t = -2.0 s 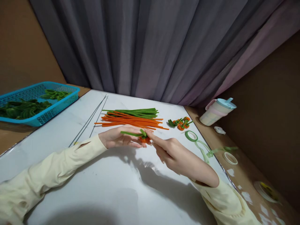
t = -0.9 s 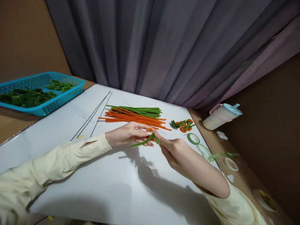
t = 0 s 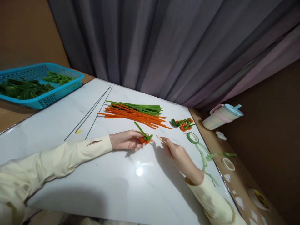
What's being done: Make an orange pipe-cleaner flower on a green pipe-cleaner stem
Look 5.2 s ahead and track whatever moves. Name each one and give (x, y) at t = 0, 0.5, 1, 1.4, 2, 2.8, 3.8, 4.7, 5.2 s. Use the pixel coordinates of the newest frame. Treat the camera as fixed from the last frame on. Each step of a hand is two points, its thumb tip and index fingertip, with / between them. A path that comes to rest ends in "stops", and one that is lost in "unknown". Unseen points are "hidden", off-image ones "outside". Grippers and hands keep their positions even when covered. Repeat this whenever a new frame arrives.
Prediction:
orange pipe-cleaner flower with green stem: (146, 137) (147, 148) (150, 154) (148, 153) (149, 152) (149, 150) (149, 148) (151, 150) (150, 150)
thin wooden stick: (161, 140) (185, 154) stops
left hand: (148, 136)/(151, 141) (152, 141)/(149, 152) (153, 141)/(148, 161) (151, 139)/(143, 159) (154, 140)/(142, 157) (151, 137)/(142, 156) (150, 146)/(143, 158) (151, 147)/(147, 160) (152, 147)/(147, 160)
right hand: (164, 144)/(160, 138) (159, 150)/(156, 147) (153, 156)/(151, 155) (152, 156)/(150, 154) (152, 155)/(151, 154) (156, 154)/(150, 155) (154, 155)/(152, 146) (155, 151)/(153, 148) (155, 152)/(152, 148)

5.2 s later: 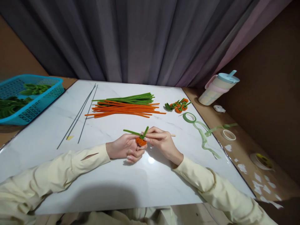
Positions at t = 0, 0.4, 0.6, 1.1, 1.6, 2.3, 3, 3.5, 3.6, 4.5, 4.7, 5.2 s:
orange pipe-cleaner flower with green stem: (141, 139) (141, 141) (141, 143) (142, 143) (142, 140) (145, 145) (145, 142) (141, 136) (142, 136) (144, 136) (145, 137) (142, 133)
left hand: (143, 135)/(139, 149) (144, 136)/(140, 150) (144, 137)/(139, 151) (143, 142)/(143, 152) (146, 147)/(144, 153) (146, 136)/(148, 154) (149, 145)/(144, 156) (146, 138)/(148, 144) (146, 138)/(149, 143) (147, 138)/(152, 145) (149, 140)/(152, 147) (146, 136)/(149, 142)
right hand: (145, 140)/(142, 136) (145, 141)/(143, 139) (145, 141)/(144, 141) (145, 140)/(144, 140) (148, 135)/(147, 139) (146, 138)/(149, 143) (145, 135)/(149, 141) (146, 141)/(143, 137) (145, 142)/(143, 137) (148, 141)/(143, 140) (149, 142)/(143, 138) (151, 143)/(142, 134)

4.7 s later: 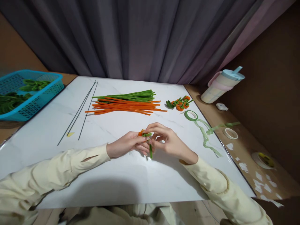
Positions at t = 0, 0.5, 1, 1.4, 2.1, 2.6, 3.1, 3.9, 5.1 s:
orange pipe-cleaner flower with green stem: (146, 135) (143, 131) (142, 131) (142, 132) (141, 131) (144, 138) (139, 143) (141, 139) (146, 136)
left hand: (150, 138)/(152, 145) (147, 133)/(150, 140) (148, 134)/(151, 136) (147, 135)/(149, 130) (145, 131)/(142, 130) (146, 139)/(141, 136) (140, 144)/(143, 143) (145, 145)/(148, 143) (145, 132)/(141, 130)
right hand: (150, 140)/(143, 136) (152, 141)/(143, 131) (153, 141)/(147, 142) (156, 138)/(147, 141) (158, 137)/(146, 135) (149, 136)/(150, 140) (145, 138)/(145, 141) (149, 136)/(147, 142) (150, 131)/(151, 135)

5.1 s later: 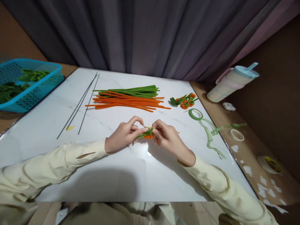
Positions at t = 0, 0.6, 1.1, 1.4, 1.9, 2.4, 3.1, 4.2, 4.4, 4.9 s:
left hand: (148, 130)/(143, 128) (150, 129)/(147, 137) (150, 133)/(145, 140) (149, 132)/(146, 139) (150, 134)/(145, 140) (149, 135)/(145, 139) (149, 137)/(145, 138) (149, 135)/(145, 136) (148, 136)/(146, 137) (150, 135)/(147, 142)
right hand: (153, 129)/(154, 133) (152, 131)/(153, 135) (156, 136)/(154, 138) (154, 134)/(154, 137) (153, 135)/(152, 138) (153, 135)/(150, 137) (154, 135)/(153, 135) (154, 136)/(154, 138) (154, 135)/(152, 138) (153, 138)/(152, 139)

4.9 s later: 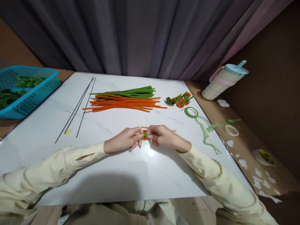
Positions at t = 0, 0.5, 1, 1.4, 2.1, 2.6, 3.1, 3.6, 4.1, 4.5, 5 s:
orange pipe-cleaner flower with green stem: (145, 134) (146, 135) (144, 134) (139, 138) (144, 129) (145, 132) stops
left hand: (146, 135)/(144, 141) (147, 133)/(143, 140) (146, 132)/(140, 139) (143, 138)/(140, 141) (144, 130)/(141, 138) (143, 136)/(142, 143) (142, 129)/(138, 137) (145, 134)/(141, 141) (145, 136)/(143, 140) (146, 130)/(152, 131) (147, 133)/(151, 134)
right hand: (150, 137)/(149, 138) (145, 137)/(149, 138) (155, 141)/(149, 141) (145, 145)/(146, 148) (149, 130)/(150, 136) (152, 131)/(150, 138) (148, 129)/(147, 134) (148, 128)/(148, 135) (149, 129)/(149, 136) (150, 128)/(150, 133) (148, 134)/(147, 133)

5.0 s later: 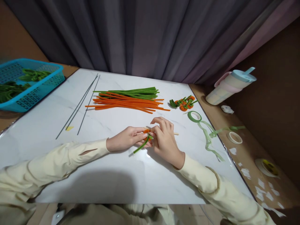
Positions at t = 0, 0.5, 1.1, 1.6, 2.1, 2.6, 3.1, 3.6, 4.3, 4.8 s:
orange pipe-cleaner flower with green stem: (148, 135) (148, 132) (147, 134) (147, 133) (146, 136) (145, 131) (138, 112) (125, 91) (128, 97) (132, 102)
thin wooden stick: (176, 134) (176, 134) (176, 134) (176, 134) (176, 134) (176, 134) (159, 116) (133, 143) (131, 138) (139, 137)
left hand: (150, 135)/(154, 137) (149, 130)/(151, 132) (148, 133)/(151, 131) (147, 131)/(150, 130) (147, 133)/(147, 132) (147, 127)/(148, 127) (138, 109)/(138, 107) (122, 92)/(124, 90) (125, 97)/(127, 95) (129, 101)/(130, 101)
right hand: (151, 136)/(150, 135) (154, 126)/(155, 132) (149, 133)/(150, 139) (148, 132)/(150, 138) (148, 136)/(151, 139) (162, 129)/(163, 126) (163, 125)/(156, 121) (131, 108)/(136, 122) (130, 108)/(132, 105) (133, 111)/(132, 107)

